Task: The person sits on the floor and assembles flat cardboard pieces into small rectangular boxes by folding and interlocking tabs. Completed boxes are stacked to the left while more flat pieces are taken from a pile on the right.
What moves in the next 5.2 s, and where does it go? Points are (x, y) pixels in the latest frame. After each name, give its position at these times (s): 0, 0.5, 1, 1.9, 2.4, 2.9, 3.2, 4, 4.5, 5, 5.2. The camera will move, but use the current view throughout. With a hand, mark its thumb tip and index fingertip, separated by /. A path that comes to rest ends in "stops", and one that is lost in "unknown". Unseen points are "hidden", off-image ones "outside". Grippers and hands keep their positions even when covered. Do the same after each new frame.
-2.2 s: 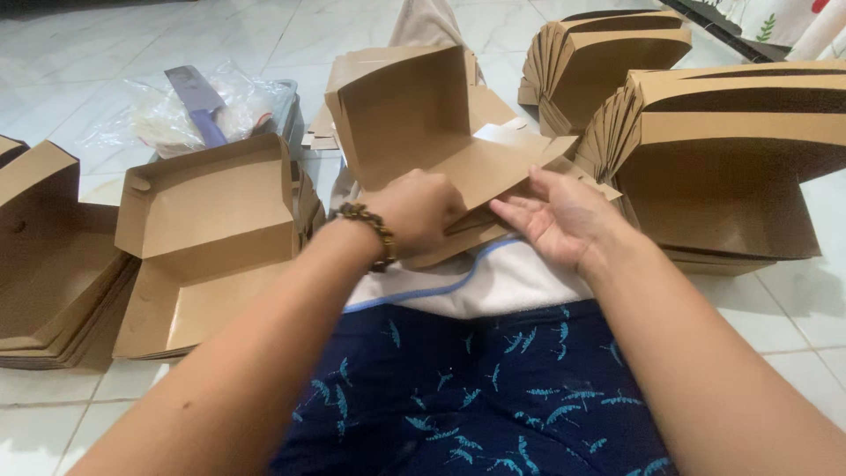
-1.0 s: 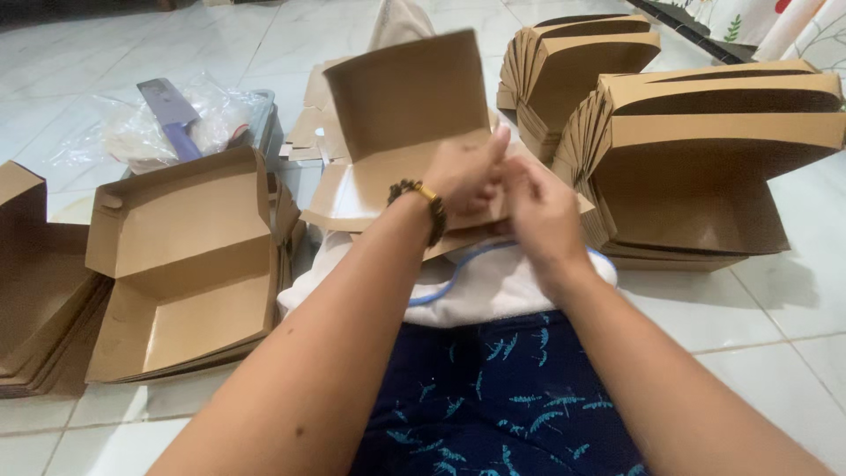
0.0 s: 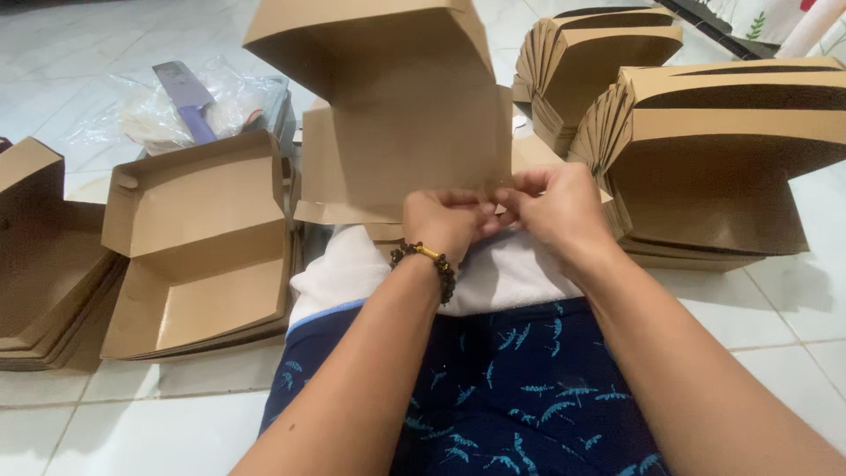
brown cardboard clamshell box: (403, 112) (403, 112) (402, 106) (423, 112) (421, 114) (441, 127) (481, 124) (461, 138) (432, 103) (447, 129) (444, 126)
left hand: (488, 208)/(484, 200) (484, 209)/(479, 214) (483, 203)/(486, 201) (496, 201)/(493, 201) (508, 175)/(500, 175) (509, 173)/(503, 163) (538, 199)/(520, 196) (487, 222)/(488, 199) (468, 141)/(473, 137) (468, 216)/(472, 189) (469, 188)/(473, 183)
right hand: (500, 196)/(495, 196) (499, 203)/(501, 200) (504, 210)/(500, 205) (507, 207)/(507, 208) (518, 182)/(519, 180) (533, 159)/(507, 178) (542, 166)/(515, 173) (514, 158)/(478, 174) (475, 178)/(449, 177) (517, 176)/(483, 182) (521, 175)/(500, 174)

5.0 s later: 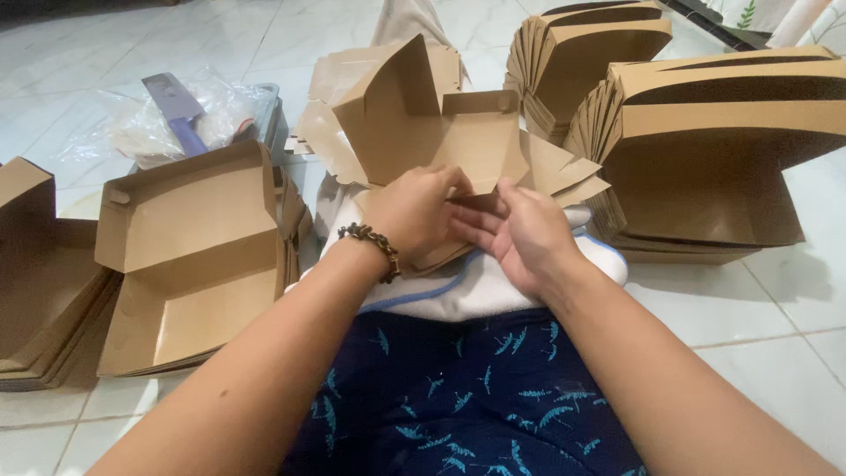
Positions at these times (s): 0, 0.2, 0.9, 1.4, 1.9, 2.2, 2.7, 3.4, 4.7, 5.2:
brown cardboard clamshell box: (434, 132) (431, 130) (389, 134) (382, 128) (375, 132) (352, 127) (349, 135) (365, 137) (369, 120) (379, 112)
left hand: (459, 218)/(461, 191) (458, 190)/(462, 184) (492, 142)/(483, 146) (469, 149)/(463, 133) (429, 112)/(421, 109) (399, 117)/(391, 121) (406, 131)/(398, 133) (411, 132)/(411, 127) (443, 123)/(443, 115) (440, 119)/(446, 124)
right hand: (505, 176)/(472, 183) (509, 176)/(489, 175) (512, 185)/(510, 138) (499, 159)/(498, 165) (452, 113)/(458, 120) (411, 116)/(414, 119) (421, 123)/(418, 115) (446, 130)/(456, 131) (457, 133)/(432, 128) (442, 164)/(444, 115)

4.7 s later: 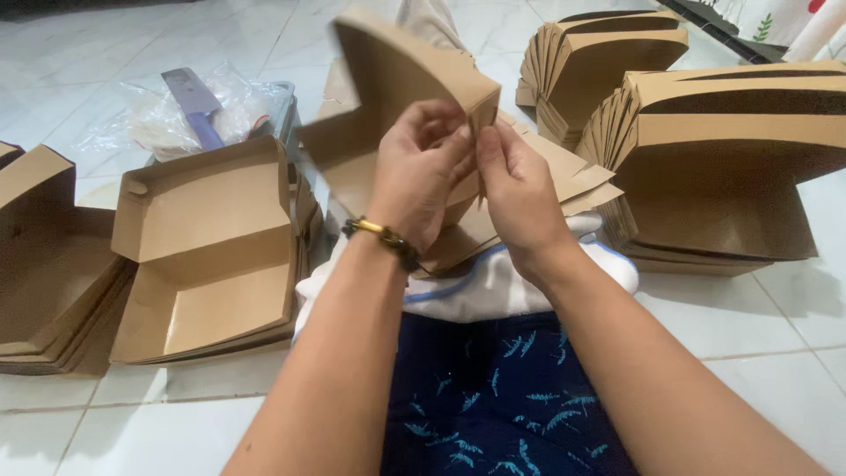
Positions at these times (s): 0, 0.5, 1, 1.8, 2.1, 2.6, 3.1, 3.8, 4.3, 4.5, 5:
brown cardboard clamshell box: (390, 116) (401, 109) (389, 129) (381, 117) (376, 91) (448, 144) (413, 164) (447, 132) (387, 176) (380, 172) (305, 169)
left hand: (463, 122)/(464, 114) (461, 118)/(467, 123) (459, 108)/(463, 118) (480, 131)/(474, 133) (481, 133)/(459, 135) (451, 217)/(440, 228) (369, 199)/(326, 167) (347, 144)/(355, 172) (272, 140)/(326, 149) (242, 152)/(310, 143) (271, 220)/(295, 187)
right hand: (478, 132)/(452, 126) (461, 163)/(465, 114) (465, 172)/(460, 166) (473, 161)/(458, 179) (450, 160)/(436, 146) (475, 188)/(470, 179) (493, 199)/(489, 177) (475, 170)/(484, 152) (495, 121)/(470, 138) (505, 111)/(471, 131) (389, 168)/(390, 209)

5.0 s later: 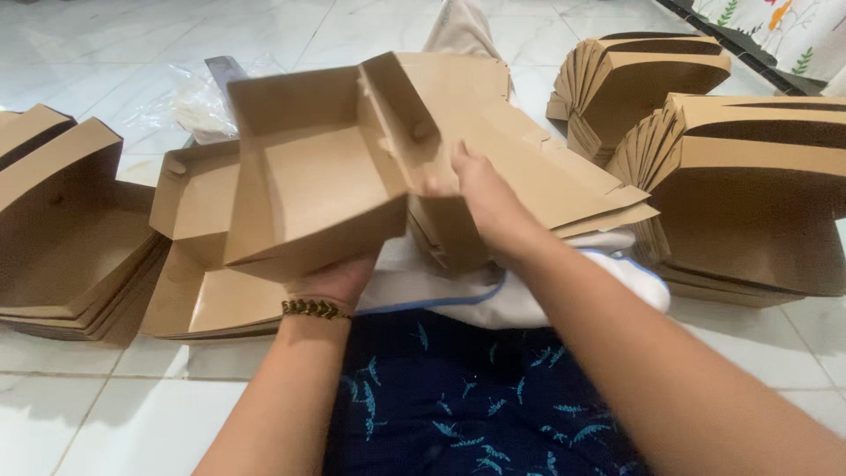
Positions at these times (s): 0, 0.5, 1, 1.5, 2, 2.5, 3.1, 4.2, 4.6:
brown cardboard clamshell box: (346, 165) (382, 152) (419, 207) (421, 211) (243, 151) (216, 199) (244, 227) (238, 239) (211, 252)
stack of nested open cardboard boxes: (211, 258) (211, 258) (211, 258) (211, 258) (211, 258) (211, 258) (211, 258) (178, 275) (161, 296)
left hand: (307, 212)/(333, 182) (310, 178)/(356, 151) (260, 133)/(261, 113) (387, 149)/(376, 149) (144, 93)/(139, 91) (100, 168)/(50, 131) (185, 275)/(141, 216) (259, 285)/(219, 214) (190, 240)/(173, 223)
right hand: (431, 171)/(425, 212) (418, 132)/(434, 152) (458, 151)/(438, 149) (485, 169)/(455, 156) (306, 236)/(263, 156) (276, 282)/(261, 263) (266, 325)/(269, 321) (299, 200)/(324, 175) (290, 199)/(326, 168)

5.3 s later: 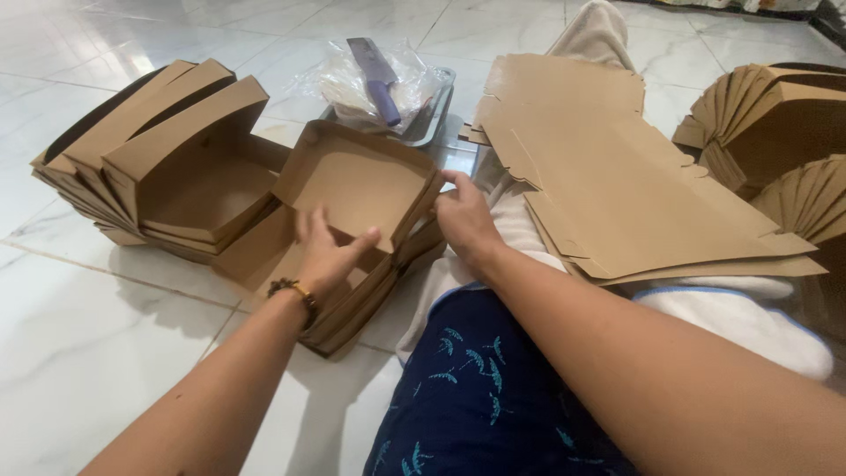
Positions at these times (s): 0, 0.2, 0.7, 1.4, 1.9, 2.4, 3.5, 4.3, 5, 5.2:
brown cardboard clamshell box: (337, 218) (324, 230) (302, 259) (340, 250) (344, 216) (341, 206) (363, 186) (342, 196) (347, 200) (358, 196)
stack of nested open cardboard boxes: (333, 271) (322, 283) (305, 295) (338, 280) (344, 245) (341, 229) (359, 238) (348, 237) (357, 236) (356, 235)
left hand: (379, 233)/(319, 202) (352, 241)/(290, 207) (347, 274)/(273, 230) (355, 221)/(323, 177) (329, 235)/(314, 217) (392, 286)/(378, 273) (306, 251)/(309, 233) (280, 272)/(289, 260) (264, 231)/(259, 209) (287, 229)/(261, 215)
right hand: (432, 188)/(434, 171) (431, 168)/(443, 217) (414, 252)/(420, 256) (402, 271)/(395, 253) (401, 285)/(406, 288) (420, 250)/(416, 233) (389, 227)/(355, 183) (297, 244)/(286, 218) (300, 293)/(294, 272) (329, 270)/(308, 232)

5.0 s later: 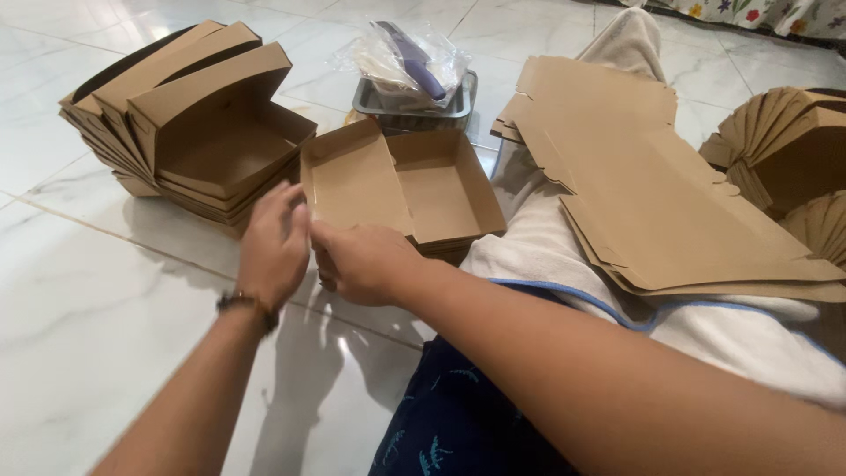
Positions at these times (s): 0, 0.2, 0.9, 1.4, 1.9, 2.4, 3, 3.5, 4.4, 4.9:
stack of nested open cardboard boxes: (403, 225) (395, 224) (402, 220) (389, 218) (386, 229) stops
flat die-cut cardboard sheet: (661, 205) (661, 205) (661, 205) (661, 205) (661, 205) (660, 217) (654, 208) (640, 202) (653, 215) (645, 199)
flat die-cut cardboard sheet: (648, 264) (648, 264) (648, 264) (648, 264) (648, 264) (665, 272) (688, 283) (722, 332) stops
left hand: (301, 209)/(297, 186) (317, 210)/(292, 193) (403, 218)/(386, 203) (385, 243)/(384, 255) (521, 227)/(507, 214) (687, 313)/(649, 252) (591, 277)/(589, 260) (736, 260)/(739, 245) (636, 296)/(666, 298) (521, 216)/(558, 230)
right hand: (331, 275)/(327, 254) (363, 256)/(348, 216) (445, 264)/(418, 224) (459, 277)/(475, 220) (539, 223)/(533, 216) (721, 278)/(783, 260) (780, 301)/outside (803, 207)/(797, 219) (745, 260)/(794, 253) (786, 257)/(758, 239)

